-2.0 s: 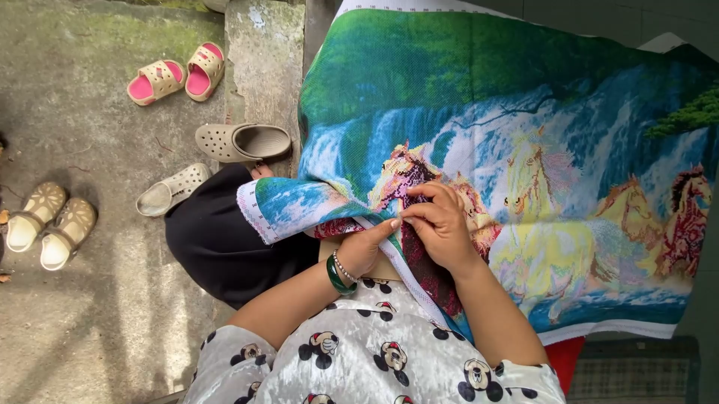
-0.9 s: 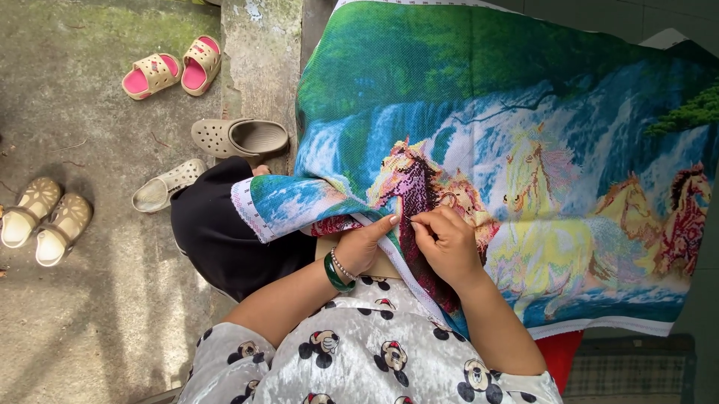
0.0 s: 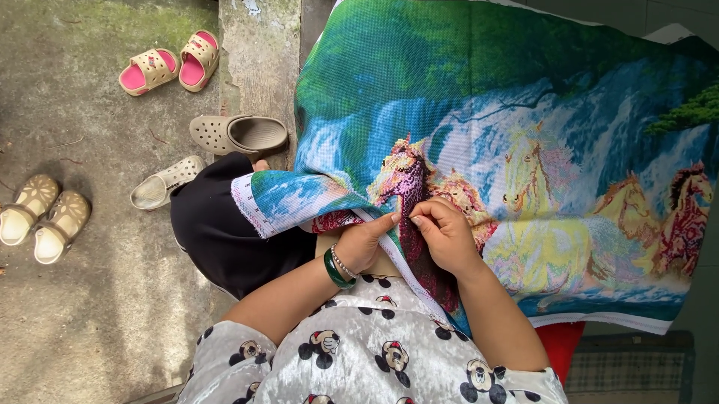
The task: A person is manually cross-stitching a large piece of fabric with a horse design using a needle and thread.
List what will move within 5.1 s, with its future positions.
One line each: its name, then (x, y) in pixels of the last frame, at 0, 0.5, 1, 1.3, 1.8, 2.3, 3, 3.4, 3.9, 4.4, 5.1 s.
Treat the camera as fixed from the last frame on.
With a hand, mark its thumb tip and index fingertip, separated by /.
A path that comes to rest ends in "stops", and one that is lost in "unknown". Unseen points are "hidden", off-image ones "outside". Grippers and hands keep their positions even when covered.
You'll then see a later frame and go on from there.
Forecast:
needle with dark red thread: (407, 217) (406, 217) (407, 218) (406, 218) (407, 218) (407, 217) (405, 221) (392, 221) (470, 363) (405, 215) (405, 214)
left hand: (408, 217)/(403, 202) (407, 215)/(404, 200) (408, 217)/(404, 201) (407, 218)/(403, 201) (408, 218)/(404, 201) (408, 217)/(404, 200) (408, 220)/(406, 202) (395, 222)/(397, 211) (392, 215)/(391, 196) (400, 213)/(395, 197) (400, 211)/(394, 194)
right hand: (414, 214)/(411, 214) (412, 213)/(409, 216) (414, 214)/(411, 218) (415, 216)/(411, 218) (414, 215)/(411, 219) (413, 214)/(411, 218) (415, 223)/(416, 214) (392, 224)/(390, 225) outside (412, 221)/(407, 217) (414, 216)/(409, 216)

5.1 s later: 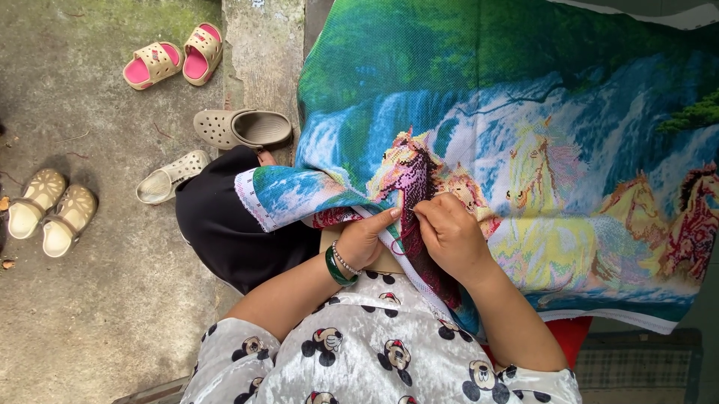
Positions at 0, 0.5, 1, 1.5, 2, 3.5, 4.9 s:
left hand: (403, 207)/(398, 189) (404, 209)/(398, 189) (412, 221)/(407, 197) (417, 216)/(409, 192) (421, 211)/(411, 188) (420, 220)/(417, 205) (406, 215)/(395, 207)
right hand: (418, 212)/(413, 212) (417, 210)/(413, 212) (409, 199)/(406, 192) (413, 194)/(411, 191) (410, 192)/(409, 190) (407, 197)/(407, 194) (431, 213)/(418, 211)

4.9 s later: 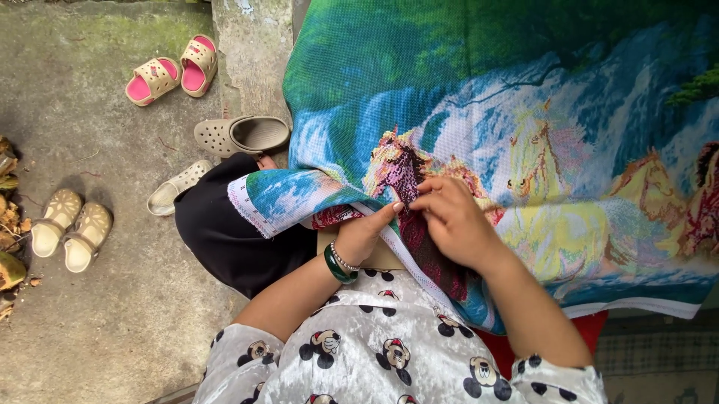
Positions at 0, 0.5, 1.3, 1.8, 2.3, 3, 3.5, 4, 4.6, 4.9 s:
needle with dark red thread: (407, 206) (392, 195) (394, 198) (394, 199) (394, 199) (393, 203) (490, 322) (415, 212) (402, 208) (401, 207)
left hand: (402, 214)/(392, 206) (384, 210)/(378, 202) (389, 200)/(385, 189) (389, 201)/(383, 186) (390, 199)/(384, 186) (397, 201)/(399, 189) (387, 201)/(391, 191) (404, 209)/(396, 191) stops
right hand: (427, 211)/(413, 209) (448, 151)/(462, 108) (414, 213)/(410, 203) (431, 176)/(427, 165) (419, 203)/(404, 200) (396, 232)/(392, 229) (529, 368)/(520, 370) (432, 216)/(420, 213) (413, 216)/(408, 213) (411, 211)/(406, 210)

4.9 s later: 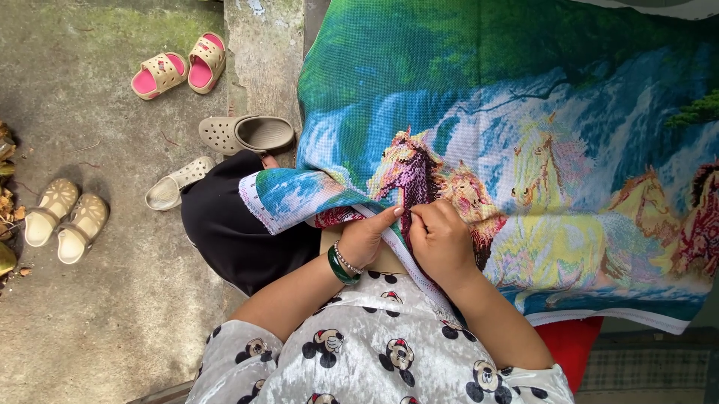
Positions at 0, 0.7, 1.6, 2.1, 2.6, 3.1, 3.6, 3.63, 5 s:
needle with dark red thread: (408, 210) (411, 212) (411, 210) (409, 209) (407, 208) (398, 206) (441, 174) (444, 167) (406, 210)
right hand: (417, 214)/(413, 213) (419, 209)/(414, 209) (418, 204)/(413, 208) (417, 205)/(411, 207) (411, 205)/(409, 207) (415, 213)/(401, 201) (478, 155)/(472, 163) (484, 149)/(478, 156) (418, 213)/(411, 211)

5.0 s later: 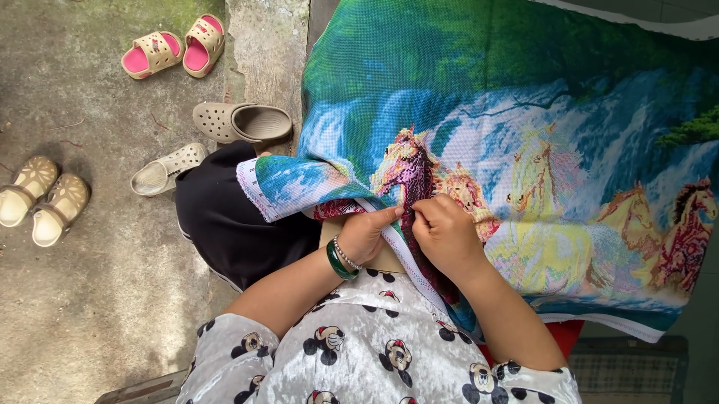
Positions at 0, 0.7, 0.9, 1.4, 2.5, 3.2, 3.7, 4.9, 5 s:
needle with dark red thread: (409, 208) (408, 203) (407, 203) (405, 205) (431, 330) (410, 213) stops
right hand: (420, 212)/(413, 209) (414, 201)/(414, 211) (414, 196)/(414, 205) (410, 198)/(412, 208) (472, 380)/(451, 389) (422, 217)/(416, 213) (420, 219)/(416, 219) (417, 210)/(412, 210) (422, 216)/(415, 210)

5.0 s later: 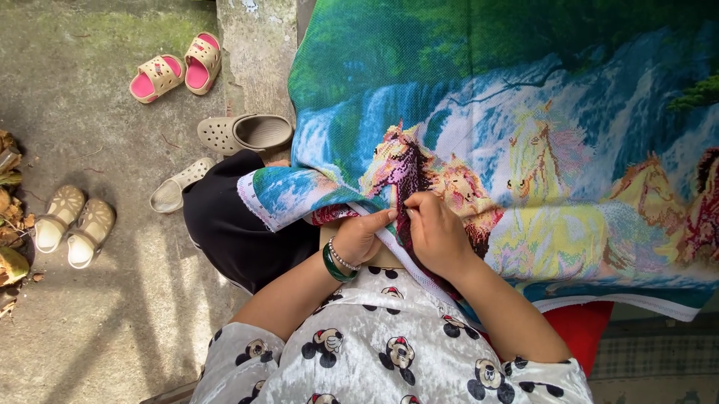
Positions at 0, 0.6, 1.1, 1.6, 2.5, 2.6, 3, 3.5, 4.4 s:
needle with dark red thread: (402, 206) (393, 228) (437, 266) (403, 210) (399, 203) stops
left hand: (400, 215)/(400, 197) (399, 206)/(399, 191) (393, 206)/(393, 193) (399, 206)/(394, 189) (401, 222)/(396, 205) (401, 222)/(395, 202) (400, 223)/(394, 210) stops
right hand: (416, 212)/(409, 206) (417, 247)/(410, 254) (454, 270)/(445, 281) (412, 213)/(408, 211) (417, 209)/(415, 211) (415, 202)/(413, 210) (406, 190)/(410, 201) stops

